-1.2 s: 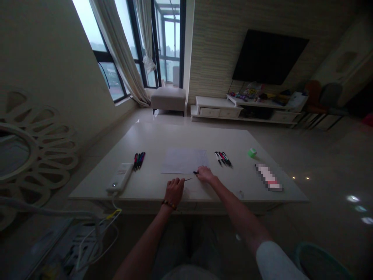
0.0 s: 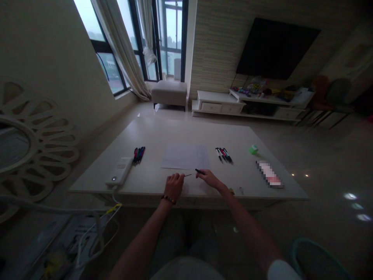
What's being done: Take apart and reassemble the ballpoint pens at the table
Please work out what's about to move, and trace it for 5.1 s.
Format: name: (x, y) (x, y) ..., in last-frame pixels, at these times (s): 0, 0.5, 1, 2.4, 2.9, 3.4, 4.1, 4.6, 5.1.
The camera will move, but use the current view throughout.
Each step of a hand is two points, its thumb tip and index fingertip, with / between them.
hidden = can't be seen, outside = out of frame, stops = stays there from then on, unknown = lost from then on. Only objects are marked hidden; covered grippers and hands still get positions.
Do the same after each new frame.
black pen grip section: (200, 172) (199, 171) (198, 170) (193, 172) (200, 176) (196, 177) (189, 176) (190, 178) (191, 180)

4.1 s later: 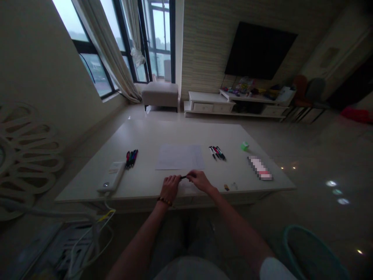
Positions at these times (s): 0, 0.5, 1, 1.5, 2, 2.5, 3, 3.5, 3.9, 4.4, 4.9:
red ballpoint pen: (180, 178) (183, 178) (183, 181) (184, 180) (184, 182) (190, 180) (212, 165) (208, 155) (201, 154) (205, 157) (203, 158)
black pen grip section: (184, 177) (185, 177) (186, 179) (186, 179) (186, 181) (184, 170) (205, 171) (202, 160) (197, 156) (197, 161) hidden
left hand: (180, 181)/(181, 178) (182, 181)/(183, 179) (182, 182)/(183, 180) (183, 183)/(183, 181) (182, 183)/(183, 183) (187, 174)/(190, 175) (177, 176)/(178, 168) stops
right hand: (187, 176)/(187, 177) (188, 173)/(190, 182) (189, 176)/(191, 183) (189, 176)/(190, 184) (187, 178)/(191, 185) (191, 189)/(190, 179) (220, 155)/(215, 163) (218, 144)/(214, 153) (206, 146)/(199, 151) (197, 157)/(195, 160) (197, 160)/(197, 162)

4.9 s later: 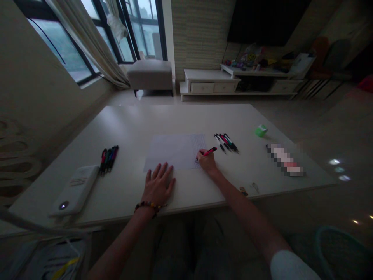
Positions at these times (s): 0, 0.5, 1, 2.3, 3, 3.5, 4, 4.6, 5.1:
red ballpoint pen: (207, 152) (213, 151) (241, 138) (234, 143) (234, 143) hidden hidden hidden hidden
magenta ballpoint pen: (114, 157) (114, 157) (114, 157) hidden (179, 164) (184, 184) (185, 175) stops
black pen grip section: hidden hidden hidden hidden (188, 180) (190, 190) (190, 177) stops
right hand: (199, 155)/(198, 158) (203, 152)/(203, 148) (236, 141)/(238, 136) (247, 162)/(245, 160) (192, 181)/(186, 194) (192, 192)/(199, 197) (194, 168)/(193, 183) (192, 176)/(192, 183) (192, 177)/(193, 182)

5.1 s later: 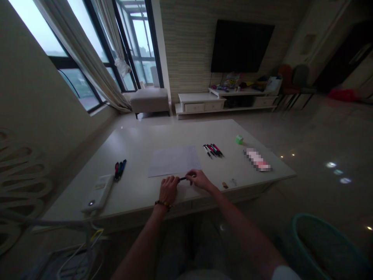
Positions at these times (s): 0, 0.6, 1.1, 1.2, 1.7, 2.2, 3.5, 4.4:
black pen grip section: (184, 178) (183, 178) (183, 176) (182, 176) (182, 175) (184, 170) (188, 174) (187, 174)
thin pen refill: hidden hidden hidden hidden hidden (179, 175) (183, 177) (186, 182)
right hand: (185, 175)/(187, 180) (185, 175)/(187, 180) (185, 174)/(186, 177) (185, 175)/(186, 175) (185, 173)/(186, 174) (187, 167)/(187, 167) (195, 177)/(195, 177) (190, 185)/(188, 181)

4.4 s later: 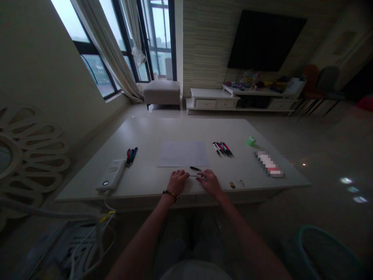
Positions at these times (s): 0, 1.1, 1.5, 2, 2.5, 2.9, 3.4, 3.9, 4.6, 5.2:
thin pen refill: (194, 176) (195, 172) (195, 172) (194, 173) (192, 173) (190, 174) (188, 172) stops
left hand: (186, 179)/(189, 178) (152, 191)/(154, 183) (171, 183)/(172, 175) (180, 173)/(183, 172) (181, 174)/(183, 173) (184, 177)/(186, 175) stops
right hand: (197, 179)/(196, 176) (244, 196)/(242, 186) (222, 185)/(221, 182) (201, 174)/(202, 174) (200, 173)/(200, 174) (195, 172)/(195, 174) (197, 174)/(196, 169) (195, 172)/(195, 171) (192, 171)/(190, 172) (189, 173)/(187, 173)

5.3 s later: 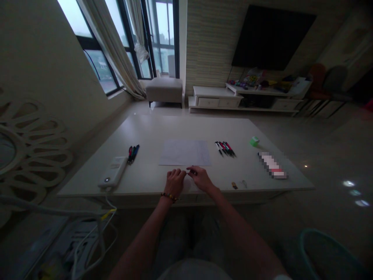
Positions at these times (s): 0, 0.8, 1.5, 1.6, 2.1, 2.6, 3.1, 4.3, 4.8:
magenta ballpoint pen: hidden hidden (186, 174) (187, 174) (187, 174) (188, 176) (189, 176) (209, 169) (215, 149)
black pen grip section: (192, 170) (198, 169) (189, 173) (190, 173) (189, 173) (191, 175) (191, 176) (202, 165) (207, 156)
left hand: (185, 176)/(186, 176) (183, 175)/(185, 175) (187, 177)/(187, 173) (187, 177)/(187, 175) (187, 177)/(188, 174) (188, 178)/(189, 175) (188, 179)/(189, 175) (202, 170)/(207, 171) (181, 172)/(181, 164)
right hand: (189, 174)/(187, 169) (202, 170)/(201, 170) (191, 173)/(191, 173) (191, 172)/(191, 175) (192, 170)/(194, 178) (193, 170)/(196, 179) (191, 176)/(195, 179) (211, 171)/(208, 167) (223, 139)/(219, 148)

